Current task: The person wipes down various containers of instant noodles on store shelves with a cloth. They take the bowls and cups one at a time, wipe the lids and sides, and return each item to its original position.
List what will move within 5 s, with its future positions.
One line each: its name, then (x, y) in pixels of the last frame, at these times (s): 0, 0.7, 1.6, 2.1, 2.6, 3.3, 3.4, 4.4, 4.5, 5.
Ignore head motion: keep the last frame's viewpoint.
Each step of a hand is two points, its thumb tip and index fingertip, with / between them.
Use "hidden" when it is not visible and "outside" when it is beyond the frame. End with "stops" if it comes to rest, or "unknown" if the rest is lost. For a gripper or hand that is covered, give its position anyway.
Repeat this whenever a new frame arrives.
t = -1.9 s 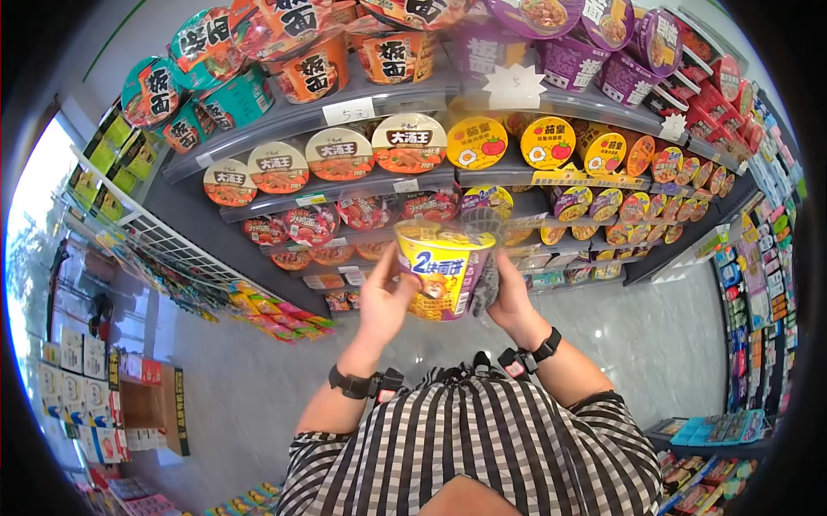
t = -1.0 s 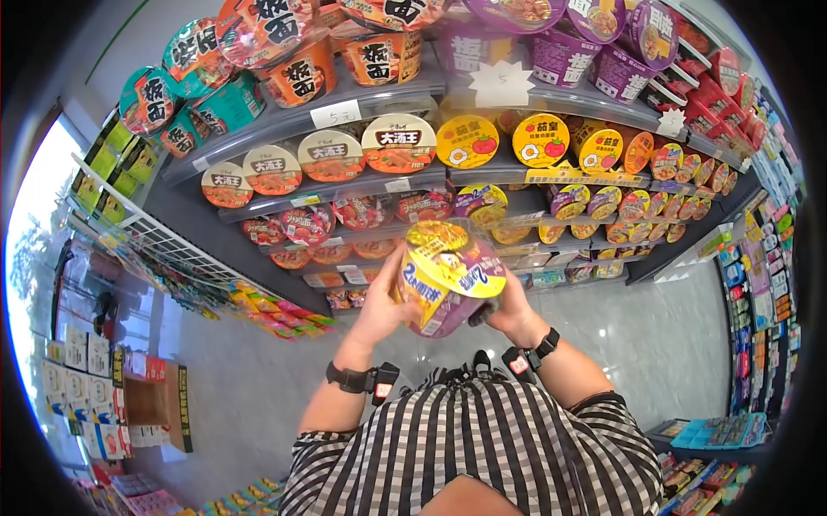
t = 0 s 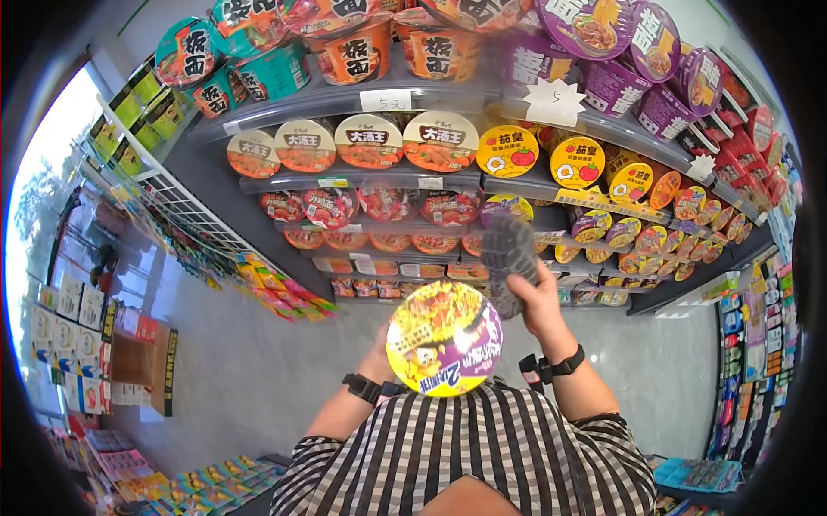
yellow and purple instant noodle bowl: (443, 338) (429, 279) (443, 325) (426, 286) (530, 309) (569, 261) (566, 258) (564, 226) stops
gray checked cloth: (508, 262) (427, 332) (470, 283) (510, 352) (583, 335) (575, 312) (578, 311) (565, 258) (564, 255) (564, 264)
left hand: (397, 310)/(432, 306) (382, 290)/(421, 283) (401, 295)/(426, 285) (369, 278)/(401, 268) (512, 263)/(523, 272) (555, 238)/(554, 239) (552, 237)/(552, 239) (562, 205)/(547, 213) (556, 210)/(545, 214) (563, 228)/(541, 207)
right hand: (509, 281)/(509, 254) (454, 372)/(432, 343) (478, 315)/(474, 276) (513, 337)/(512, 333) (575, 317)/(570, 284) (580, 286)/(570, 294) (580, 287)/(573, 282) (568, 237)/(572, 235) stops

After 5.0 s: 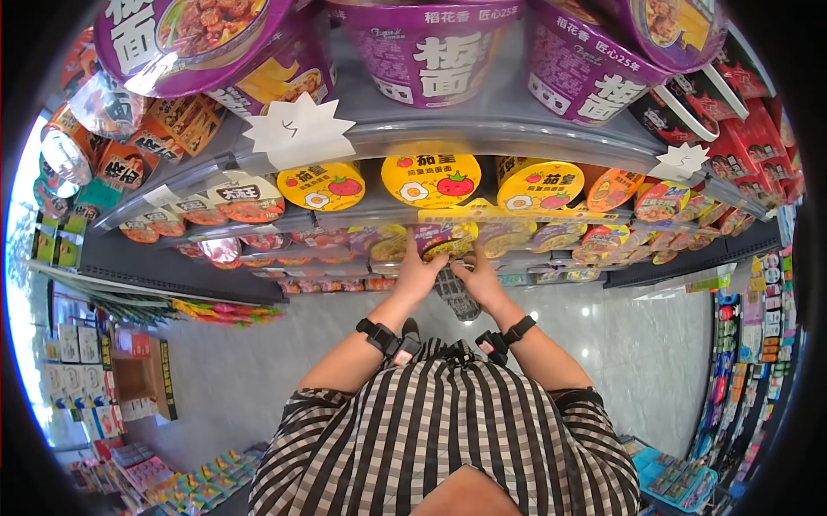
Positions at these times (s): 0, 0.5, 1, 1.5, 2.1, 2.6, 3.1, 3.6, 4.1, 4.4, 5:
gray checked cloth: (456, 292) (451, 302) (433, 302) (490, 309) (492, 340) (507, 306) (485, 276) (469, 247) (544, 270) (556, 248) (544, 300)
left hand: (443, 253)/(417, 224) (403, 265)/(372, 254) (382, 241)/(354, 230) (433, 304)/(426, 291) (493, 340)/(494, 323) (466, 358)/(466, 346) (360, 338)/(365, 326) (335, 338)/(340, 326) (327, 352)/(330, 341) (357, 355)/(358, 344) (398, 361)/(394, 350)
right hand: (452, 265)/(475, 243) (450, 281)/(459, 255) (429, 282)/(439, 251) (507, 297)/(493, 293) (506, 351)/(513, 315) (510, 334)/(525, 288) (502, 307)/(500, 266) (461, 276)/(481, 238) (542, 288)/(564, 264) (545, 261)/(561, 235) (551, 304)/(552, 268)

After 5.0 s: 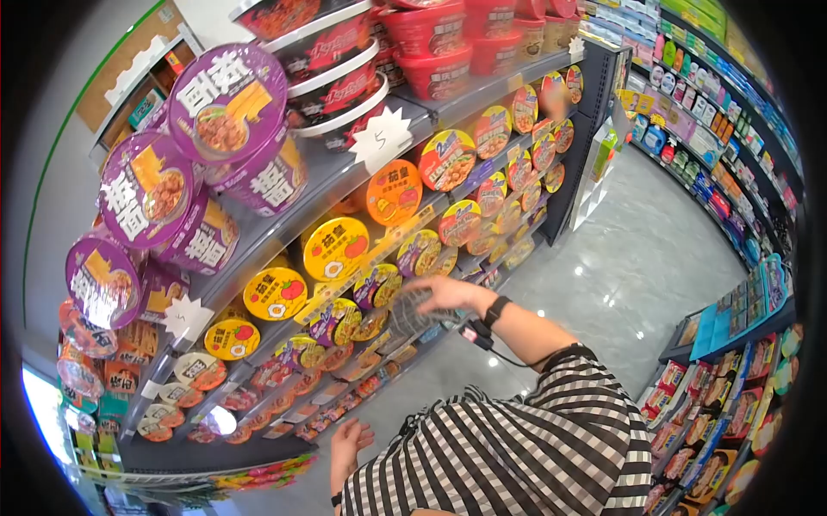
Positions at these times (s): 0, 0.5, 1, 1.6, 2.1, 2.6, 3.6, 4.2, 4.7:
gray checked cloth: (416, 311) (492, 185) (405, 324) (364, 356) (345, 363) (363, 391) (178, 397) (142, 420) (137, 438)
left hand: (357, 425)/(356, 420) (367, 424)/(363, 422) (374, 361)/(353, 342) (352, 371)/(350, 361) (332, 379)/(319, 366) (356, 396)/(352, 375) (270, 467)/(272, 458) (268, 502)/(270, 495) outside
right hand: (422, 309)/(405, 285) (491, 178)/(503, 167) (427, 320)/(404, 302) (380, 337)/(366, 324) (352, 358)/(336, 345) (368, 390)/(329, 372) (195, 400)/(162, 386) (158, 428)/(139, 417) (145, 443)/(138, 437)

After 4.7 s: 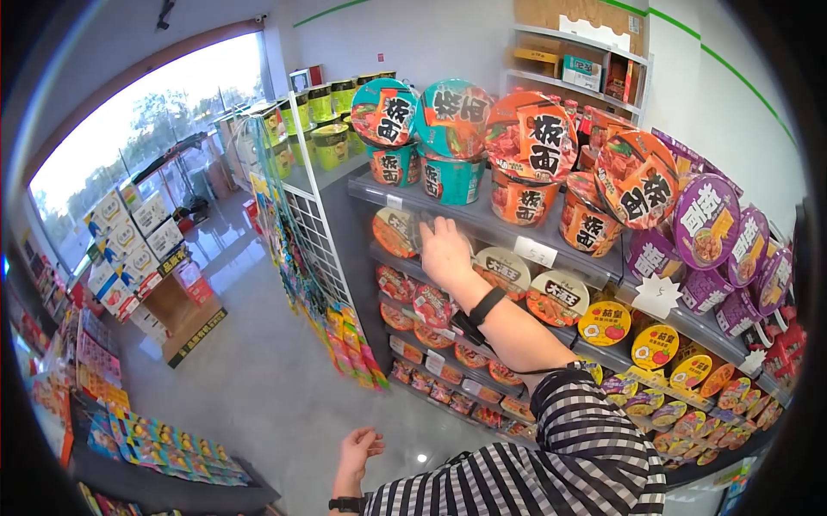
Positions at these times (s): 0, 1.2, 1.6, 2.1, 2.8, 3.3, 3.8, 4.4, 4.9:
gray checked cloth: (428, 227) (719, 348) (767, 389) hidden hidden hidden hidden hidden hidden
left hand: (371, 432)/(373, 429) (526, 427)/(520, 420) (596, 458)/(589, 453) (607, 468)/(600, 461) (655, 456)/(652, 444) (684, 488)/(674, 481) (687, 487)/(676, 479) (678, 489)/(669, 480) (663, 498)/(653, 489)
right hand: (430, 242)/(427, 228) (716, 361)/(724, 337) (761, 399)/(772, 383) unknown

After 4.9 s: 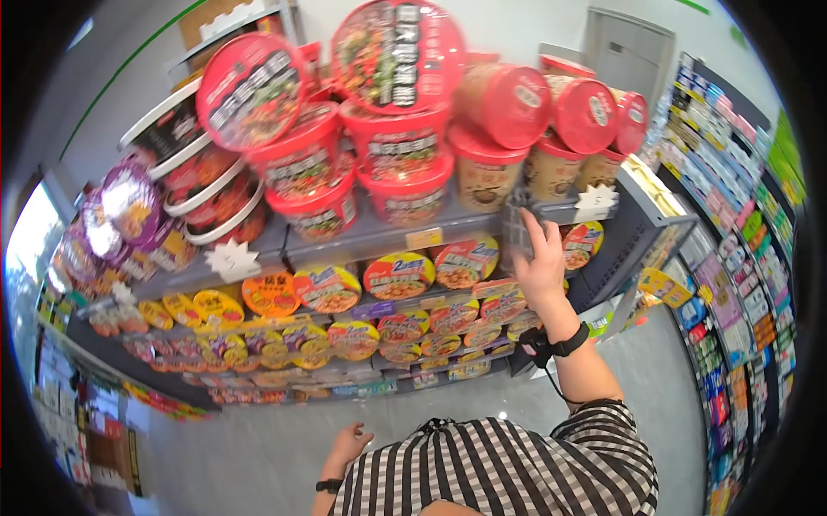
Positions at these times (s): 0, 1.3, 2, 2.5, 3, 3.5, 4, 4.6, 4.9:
gray checked cloth: (518, 230) (268, 322) (190, 361) (378, 265) (547, 221) (532, 313) (547, 296) (474, 323) (419, 345)
left hand: (373, 436)/(361, 425) (327, 450)/(317, 440) (301, 480)/(292, 474) (312, 434)/(304, 424) (363, 434)/(353, 421) (383, 445)/(372, 432) (386, 442)/(375, 430) (377, 444)/(365, 431) (363, 455)/(350, 443)
right hand: (520, 255)/(525, 216) (291, 339)/(264, 312) (212, 369)/(193, 357) (404, 291)/(381, 257) (534, 243)/(551, 211) (529, 325)/(537, 305) (542, 309)/(551, 285) (475, 338)/(472, 308) (433, 359)/(419, 332)

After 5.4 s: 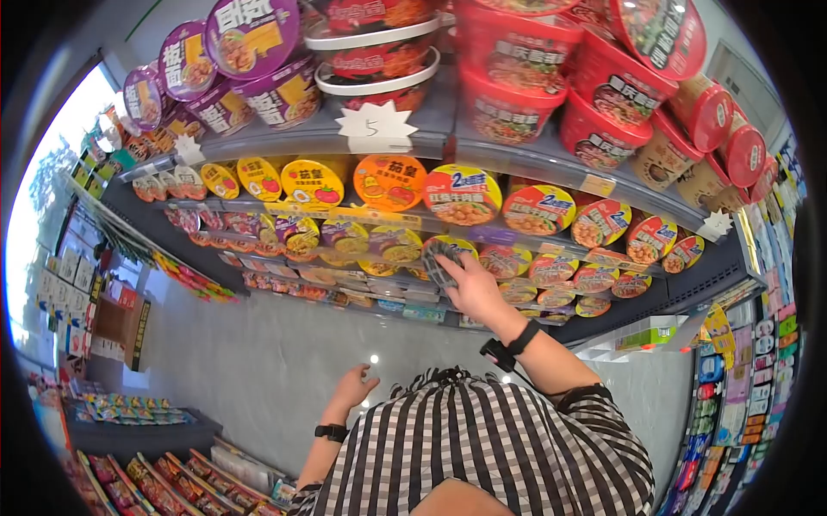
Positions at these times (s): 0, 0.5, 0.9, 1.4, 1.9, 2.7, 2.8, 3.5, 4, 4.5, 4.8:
gray checked cloth: (439, 264) (400, 238) (357, 243) (279, 245) (216, 222) (233, 215) (237, 212) (241, 228) (204, 218) (182, 209) (172, 214)
left hand: (378, 381)/(367, 366) (349, 382)/(338, 371) (336, 380)/(324, 372) (279, 354)/(273, 345) (207, 352)/(205, 345) (219, 318)/(217, 311) (227, 275)/(226, 266) (216, 255)/(220, 244) (177, 293)/(180, 286) stops
right hand: (452, 289)/(442, 257) (405, 262)/(400, 229) (365, 260)/(361, 232) (288, 261)/(280, 236) (220, 237)/(217, 216) (236, 233)/(234, 206) (240, 233)/(236, 207) (242, 246)/(241, 224) (205, 225)/(205, 207) (181, 223)/(182, 205) (175, 227)/(171, 210)

